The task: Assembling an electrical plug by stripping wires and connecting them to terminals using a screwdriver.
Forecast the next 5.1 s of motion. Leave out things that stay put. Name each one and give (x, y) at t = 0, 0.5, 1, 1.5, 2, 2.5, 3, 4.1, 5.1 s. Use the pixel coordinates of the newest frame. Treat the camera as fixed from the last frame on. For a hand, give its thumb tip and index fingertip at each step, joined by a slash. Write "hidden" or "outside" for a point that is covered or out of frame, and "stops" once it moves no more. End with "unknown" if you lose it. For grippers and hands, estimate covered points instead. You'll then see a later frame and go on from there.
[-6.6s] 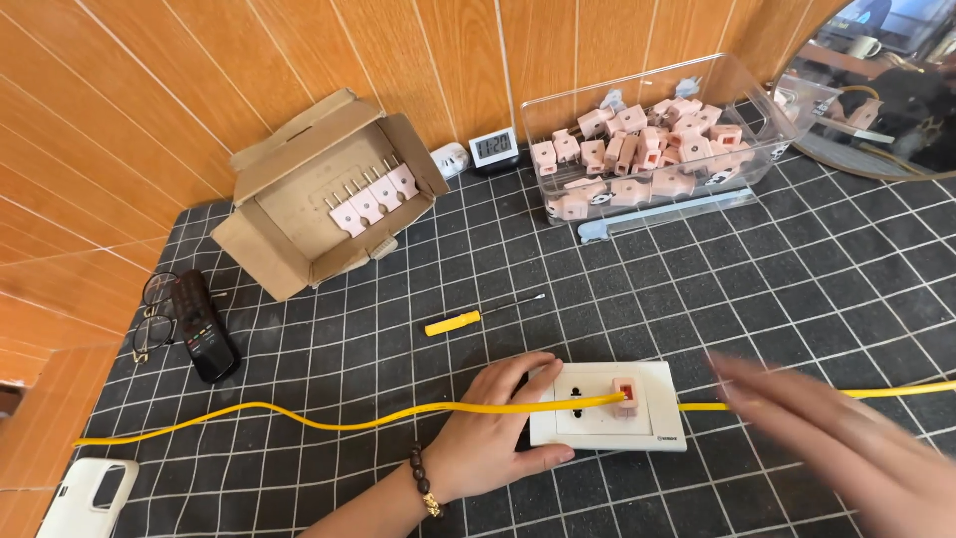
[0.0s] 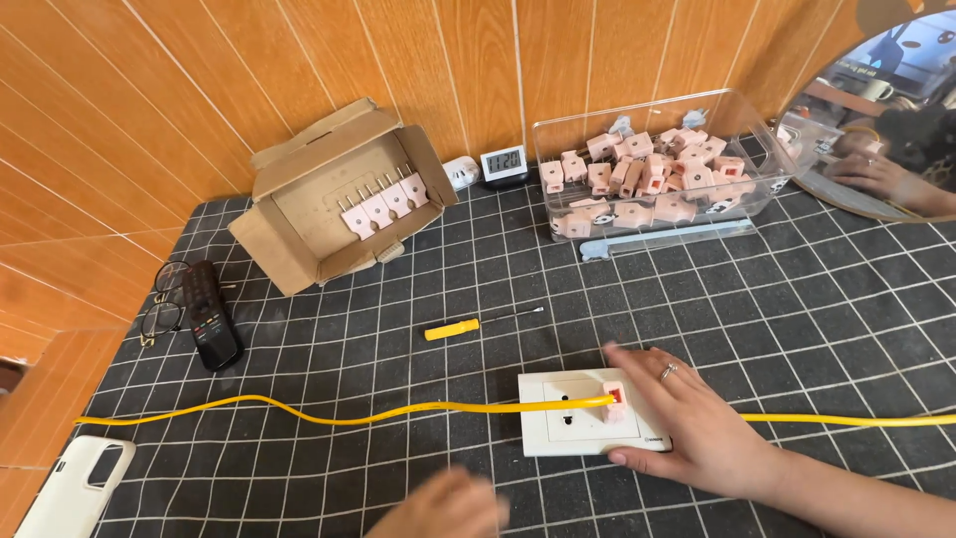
white power socket block: (593, 412) (593, 412) (594, 412) (595, 410) (781, 279) (790, 284) stops
yellow cable: (338, 421) (338, 421) (338, 421) (326, 426) (314, 390) (327, 389) (323, 389) (340, 393) (349, 386)
yellow-handled screwdriver: (478, 323) (478, 323) (478, 323) (478, 323) (478, 323) (478, 323) (478, 323) (488, 321) (535, 365)
pink plug shell half: (614, 402) (614, 402) (614, 402) (597, 446) (584, 375) (583, 374) (584, 372) (645, 342) (620, 347)
pink plug shell half: (611, 402) (611, 402) (611, 402) (595, 444) (583, 372) (581, 371) (582, 371) (641, 340) (614, 348)
left hand: outside/(503, 524) (582, 464)/(567, 364) (577, 451)/(569, 402) (582, 528)/(612, 471) (581, 461)/(585, 387) (583, 456)/(587, 384) (581, 452)/(591, 381) (485, 337)/(495, 322) (516, 370)/(539, 356)
right hand: (613, 459)/(613, 349) (612, 461)/(612, 348) (609, 461)/(602, 368) (605, 476)/(615, 375) (765, 310)/(840, 272) (617, 434)/(608, 348) (620, 385)/(610, 353) (661, 333)/(629, 327) (634, 337)/(594, 329)

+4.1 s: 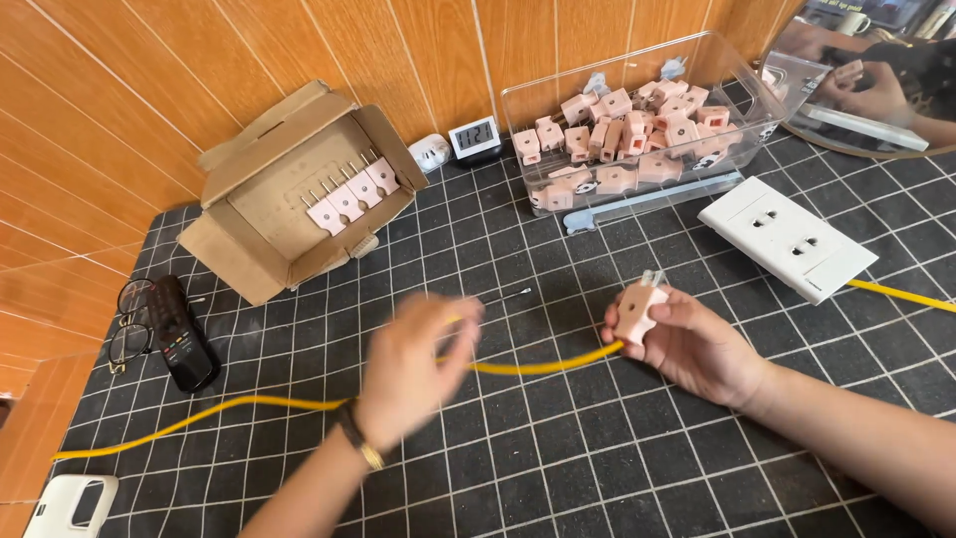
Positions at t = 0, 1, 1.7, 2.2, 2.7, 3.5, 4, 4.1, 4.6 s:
yellow-handled screwdriver: (471, 311) (523, 354) (518, 363) (517, 349) stops
pink plug shell half: (638, 314) (609, 319) (610, 331) stops
pink plug shell half: (633, 312) (606, 323) (603, 334) stops
metal plug prong: (647, 279) hidden (599, 301) (605, 295) (600, 302) (602, 301) (607, 295) stops
metal plug prong: (659, 279) hidden (596, 299) (609, 301) (598, 311) (596, 312) (603, 300) (602, 301) (609, 307)
left hand: (469, 329)/(477, 313) (503, 363)/(525, 346) (506, 368)/(512, 354) (507, 363)/(514, 326) (489, 352)/(506, 340) (490, 356)/(505, 339) (505, 364)/(512, 337) (502, 357)/(511, 338) (495, 358)/(507, 346)
right hand: (654, 305)/(620, 302) (626, 314)/(584, 308) (620, 346)/(601, 304) (621, 339)/(604, 302) (613, 350)/(598, 311) (609, 345)/(594, 320) (612, 334)/(597, 308) stops

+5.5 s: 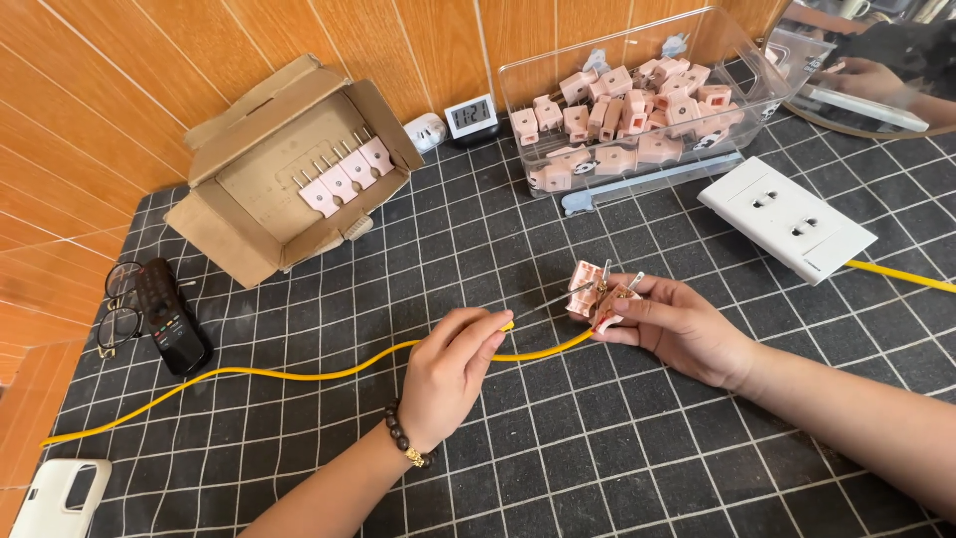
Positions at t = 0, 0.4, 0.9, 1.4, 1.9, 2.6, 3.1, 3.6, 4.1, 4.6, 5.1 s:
yellow-handled screwdriver: (509, 324) (537, 398) (540, 423) (534, 421) (532, 419) (536, 421) (541, 406) (514, 341) (519, 344) (517, 339) (517, 337)
pink plug shell half: (615, 308) (617, 309) (628, 342) (663, 304) (698, 267) stops
pink plug shell half: (586, 290) (587, 295) (555, 306) (546, 322) (542, 316) (635, 220) stops
metal plug prong: (603, 276) (607, 278) (619, 289) (604, 281) (602, 276) (603, 285) (618, 307) (619, 309) (615, 309) stops
metal plug prong: (635, 282) (639, 286) (644, 280) (649, 273) (655, 265) stops
left hand: (495, 335)/(508, 315) (549, 379)/(533, 357) (537, 372)/(533, 372) (521, 367)/(525, 376) (509, 366)/(525, 375) (521, 369)/(528, 377) (554, 417)/(544, 341) (508, 344)/(513, 327) (512, 347)/(519, 331) (520, 348)/(524, 319) (508, 341)/(521, 324)
right hand: (618, 306)/(596, 291) (617, 311)/(588, 291) (634, 299)/(572, 292) (643, 282)/(618, 267) (596, 430)/(546, 359) (625, 310)/(605, 297) (626, 315)/(613, 309) (628, 308)/(613, 309) (624, 313)/(612, 311) (607, 311)/(602, 307) (608, 309)/(604, 306)

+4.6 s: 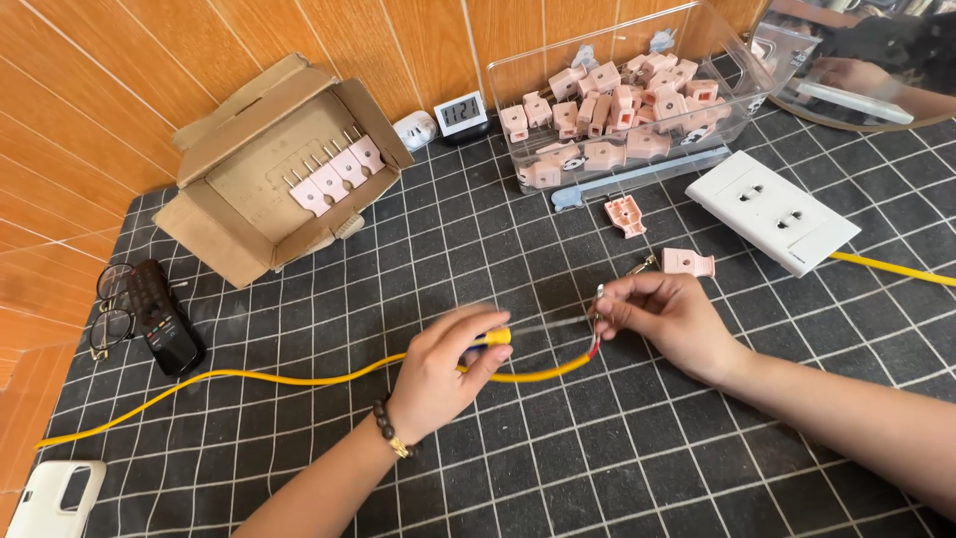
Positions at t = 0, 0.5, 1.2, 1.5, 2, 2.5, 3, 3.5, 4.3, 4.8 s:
yellow cable: (317, 381) (307, 387) (296, 375) stops
yellow-handled screwdriver: (506, 335) (507, 333) (527, 376) (528, 370) (487, 325) (529, 478) (515, 447) (509, 460) (527, 462) (528, 459)
pink plug shell half: (686, 263) (686, 263) (686, 263) (686, 263) (686, 263) (686, 263) (670, 264) (582, 369) (577, 392) (573, 391)
metal plug prong: (597, 303) (598, 304) (612, 294) (612, 287) (599, 320) (577, 423) (556, 389) (559, 384) (570, 390) (564, 384)
left hand: (510, 344)/(513, 315) (498, 337)/(511, 321) (508, 364)/(515, 354) (508, 359)/(517, 351) (477, 308)/(470, 297) (553, 417)/(570, 400) (526, 375)/(541, 373) (527, 380)/(541, 370) (535, 383)/(551, 371) (532, 379)/(546, 364)
right hand: (596, 306)/(592, 302) (598, 304)/(593, 301) (614, 289)/(608, 297) (619, 287)/(610, 293) (599, 322)/(594, 326) (578, 422)/(564, 425) (671, 285)/(693, 275) (585, 390)/(594, 412) (572, 416)/(592, 438) (556, 399)/(583, 427)

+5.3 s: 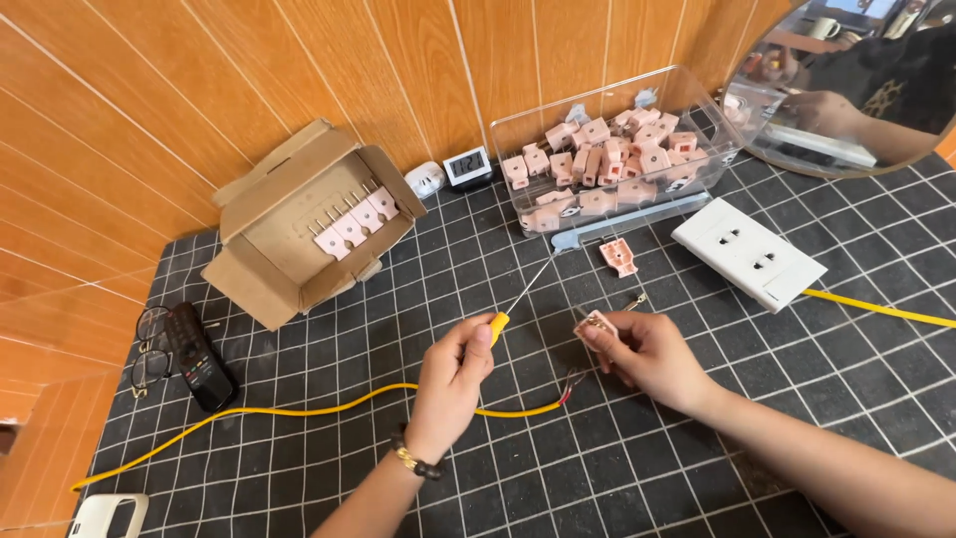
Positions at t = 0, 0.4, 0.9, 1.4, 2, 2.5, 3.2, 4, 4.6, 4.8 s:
yellow-handled screwdriver: (502, 318) (524, 345) (535, 364) (538, 366) (534, 365) (535, 363) (508, 341) (492, 402) (488, 414) (489, 422)
pink plug shell half: (596, 330) (607, 328) (612, 322) (612, 324) (610, 326) (612, 328) (658, 267) (598, 362) (598, 359) (586, 382)
metal plug prong: (590, 320) (600, 319) (602, 313) (600, 313) (599, 314) (599, 315) (597, 327) (594, 343) (597, 336) (575, 360)
metal plug prong: (635, 302) (635, 302) (635, 302) (635, 302) (635, 302) (635, 302) (635, 302) (559, 384) stops
left hand: (486, 332)/(504, 324) (516, 368)/(520, 343) (530, 382)/(523, 360) (536, 392)/(527, 345) (522, 378)/(524, 351) (527, 378)/(537, 366) (502, 353)/(505, 333) (540, 388)/(556, 373) (536, 379)/(544, 372) (536, 381)/(548, 370)
right hand: (588, 335)/(579, 347) (596, 332)/(582, 331) (602, 330)/(590, 322) (603, 333)/(618, 346) (604, 336)/(617, 349) (606, 337)/(615, 345) (655, 269)/(644, 284) (591, 372)/(568, 380) (591, 358)/(579, 379) (583, 377)/(572, 401)

